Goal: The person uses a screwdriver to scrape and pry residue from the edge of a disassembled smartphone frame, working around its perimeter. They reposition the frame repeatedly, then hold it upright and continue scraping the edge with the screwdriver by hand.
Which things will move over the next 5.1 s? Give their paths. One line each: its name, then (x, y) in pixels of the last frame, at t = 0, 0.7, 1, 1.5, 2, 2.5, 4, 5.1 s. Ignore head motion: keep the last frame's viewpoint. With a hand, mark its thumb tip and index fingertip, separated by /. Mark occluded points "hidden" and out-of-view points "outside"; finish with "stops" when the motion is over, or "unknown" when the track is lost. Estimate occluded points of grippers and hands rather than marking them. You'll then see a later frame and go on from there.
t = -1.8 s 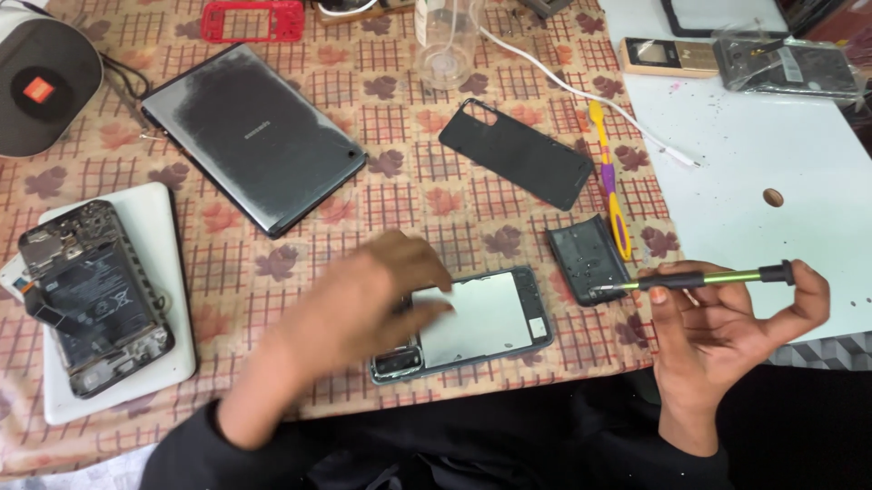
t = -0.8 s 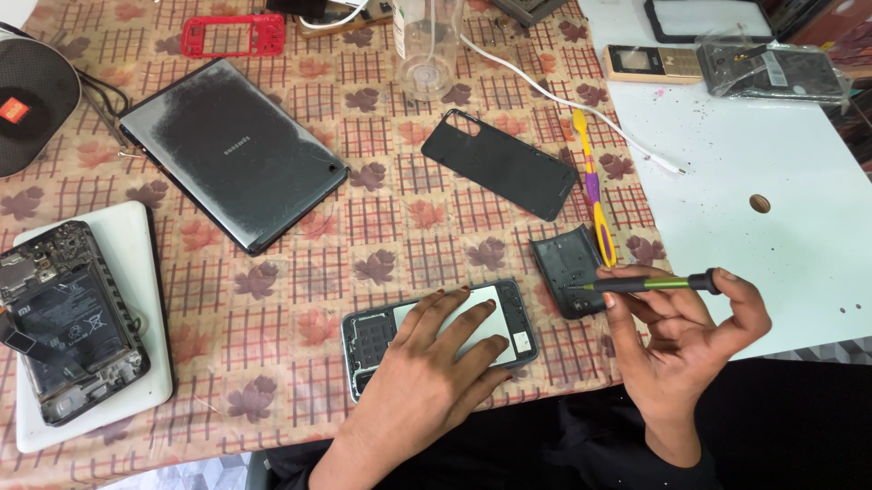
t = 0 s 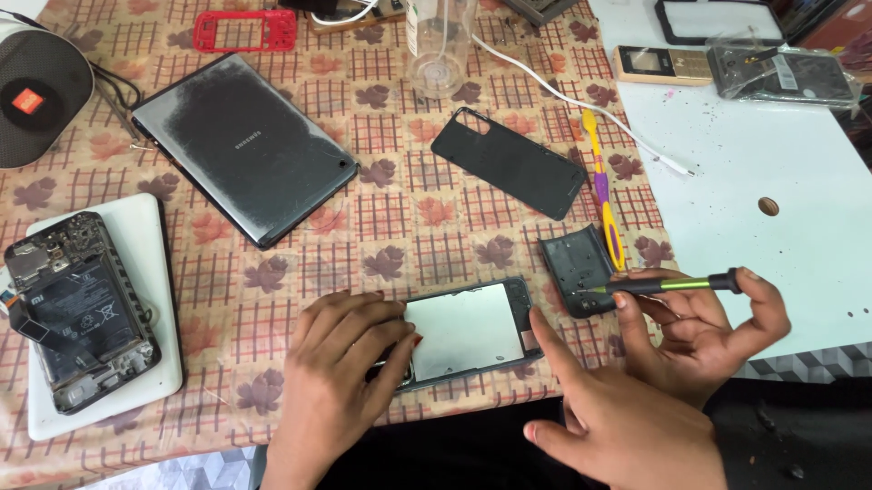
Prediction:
green and black screwdriver: (659, 284) (666, 277) (681, 266) (708, 272) (583, 280) (572, 276) stops
left hand: (412, 341)/(402, 330) (420, 346)/(410, 327) (574, 320)/(577, 281) (568, 307)/(578, 278) (458, 313)/(470, 283) (465, 318)/(475, 285) (515, 343)/(502, 304) (512, 339)/(503, 303)
right hand: (605, 336)/(672, 310) (635, 294)/(728, 266) (641, 279)/(751, 255) (664, 288)/(784, 270) (562, 304)/(630, 250) (552, 300)/(611, 241) (578, 283)/(607, 243) (566, 295)/(608, 241)

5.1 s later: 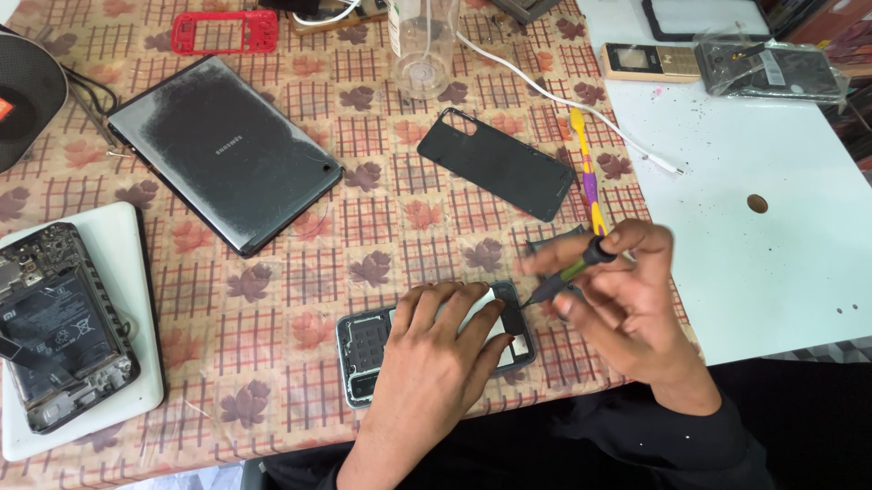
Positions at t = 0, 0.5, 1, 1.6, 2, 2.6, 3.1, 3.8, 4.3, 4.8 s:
green and black screwdriver: (565, 275) (576, 273) (579, 272) (589, 272) (654, 248) (679, 246) (688, 239) (670, 241) (670, 249) (623, 240)
left hand: (504, 341)/(495, 305) (475, 317)/(501, 288) (481, 323)/(500, 306) (515, 311)/(508, 304) (552, 304)/(534, 293) (543, 293)/(532, 291) (540, 294)/(548, 267) (557, 287)/(551, 285) (391, 325)/(400, 316) (462, 381)/(455, 331)
right hand: (558, 296)/(598, 241) (575, 278)/(619, 237) (576, 280)/(629, 236) (589, 277)/(647, 239) (652, 256)/(742, 228) (675, 254)/(777, 232) (689, 243)/(783, 229) (674, 244)/(756, 213) (654, 243)/(754, 231) (612, 236)/(682, 212)

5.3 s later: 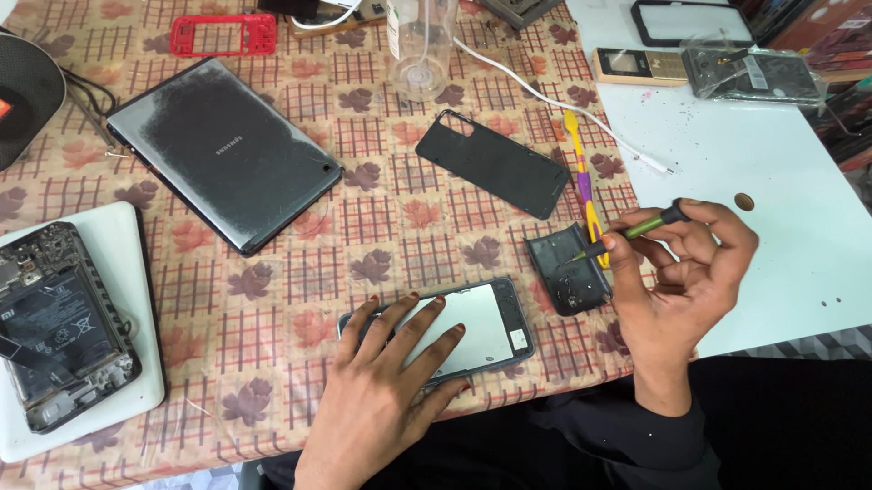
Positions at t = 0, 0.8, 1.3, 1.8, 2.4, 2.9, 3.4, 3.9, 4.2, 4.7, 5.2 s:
green and black screwdriver: (621, 235) (584, 250) (584, 249) (603, 246) (660, 238) (667, 242) (694, 302) (577, 380) (570, 377) (574, 378) (586, 384)
left hand: (461, 386)/(454, 334) (471, 390)/(462, 334) (471, 391)/(462, 335) (471, 391)/(461, 336) (537, 286)/(540, 260) (570, 268)/(569, 264) (524, 235)/(548, 220) (455, 389)/(425, 319) (455, 394)/(403, 297) (458, 397)/(402, 297) (452, 404)/(405, 284)
right hand: (615, 232)/(685, 212) (581, 249)/(647, 215) (578, 250)/(643, 214) (599, 241)/(671, 219) (649, 240)/(732, 233) (654, 246)/(736, 244) (683, 294)/(839, 317) (565, 385)/(624, 399) (553, 387)/(606, 402) (564, 381)/(613, 393) (575, 395)/(625, 374)

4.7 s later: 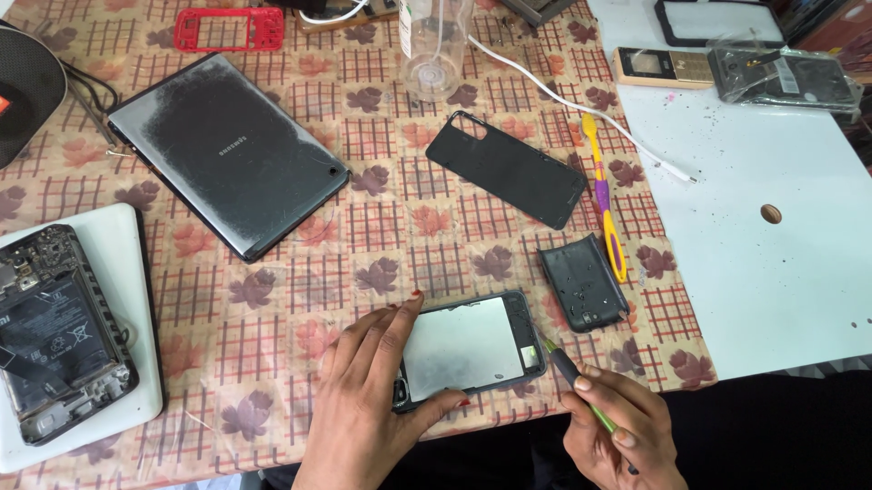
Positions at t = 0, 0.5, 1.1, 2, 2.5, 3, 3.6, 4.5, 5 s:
green and black screwdriver: (583, 389) (596, 396) (584, 420) (602, 429) (565, 404) (522, 338) (488, 330) (551, 307) (637, 360)
disassembled smartphone frame: (450, 350) (449, 353) (458, 360) (431, 379) (435, 337) (401, 346) (392, 354) (453, 314) (426, 293)
left hand: (463, 405)/(408, 302) (457, 413)/(412, 289) (441, 403)/(407, 314) (415, 360)/(348, 311) (428, 336)/(369, 279) (396, 377)/(290, 314) (394, 399)/(313, 347) (427, 380)/(284, 306) (457, 343)/(433, 282)
right hand: (572, 391)/(624, 408) (584, 406)/(637, 388) (563, 385)/(574, 366) (545, 405)/(554, 378) (523, 385)/(532, 347) (500, 342)/(490, 306) (476, 339)/(464, 293) (517, 325)/(515, 329) (614, 356)/(578, 334)

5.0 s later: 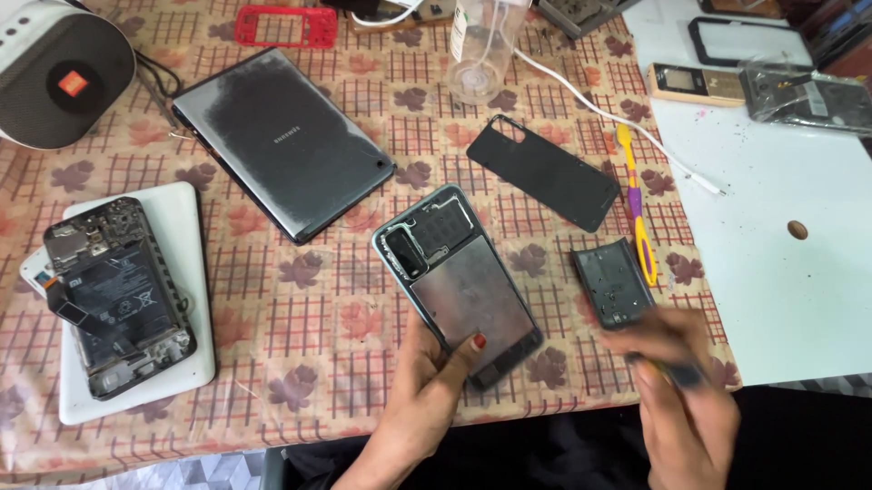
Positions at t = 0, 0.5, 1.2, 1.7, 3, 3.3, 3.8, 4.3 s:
green and black screwdriver: (659, 365) (604, 451) (564, 434) (558, 432) (567, 375) (543, 378) (562, 382) (623, 349)
disassembled smartphone frame: (456, 287) (456, 292) (454, 289) (454, 289) (465, 301) (476, 309) (485, 315) (508, 333)
left hand: (479, 341)/(458, 280) (474, 353)/(449, 281) (471, 347)/(454, 282) (471, 349)/(454, 284) (486, 367)/(443, 285) (490, 379)/(460, 303) (494, 386)/(453, 306) (498, 400)/(467, 335)
right hand: (637, 359)/(600, 338) (598, 441)/(605, 443) (558, 464)/(554, 432) (550, 443)/(546, 418) (528, 318)/(538, 300) (543, 316)/(550, 308) (541, 322)/(554, 309) (557, 334)/(553, 319)

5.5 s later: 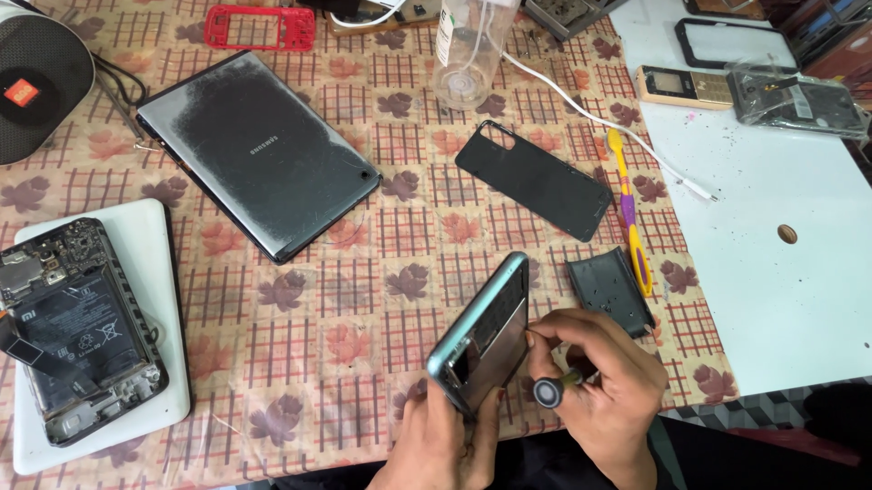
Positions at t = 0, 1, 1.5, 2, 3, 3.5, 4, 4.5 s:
green and black screwdriver: (561, 385) (598, 386) (595, 386) (590, 390) (582, 393) (579, 397) (581, 387) (591, 383)
disassembled smartphone frame: (484, 340) (447, 326) (455, 338) (454, 336) (451, 338) (451, 341) (449, 340) (457, 338)
left hand: (492, 406)/(446, 353) (454, 360)/(327, 305) (459, 342)/(474, 316) (462, 333)/(475, 305) (454, 324)/(475, 293) (452, 326)/(463, 315) (462, 322)/(476, 303) (449, 325)/(477, 296)
right hand: (532, 336)/(545, 318) (529, 361)/(526, 322) (527, 349)/(521, 318) (526, 348)/(520, 319) (523, 351)/(514, 319) (521, 353)/(513, 319) (522, 351)/(515, 320) (527, 346)/(522, 316)

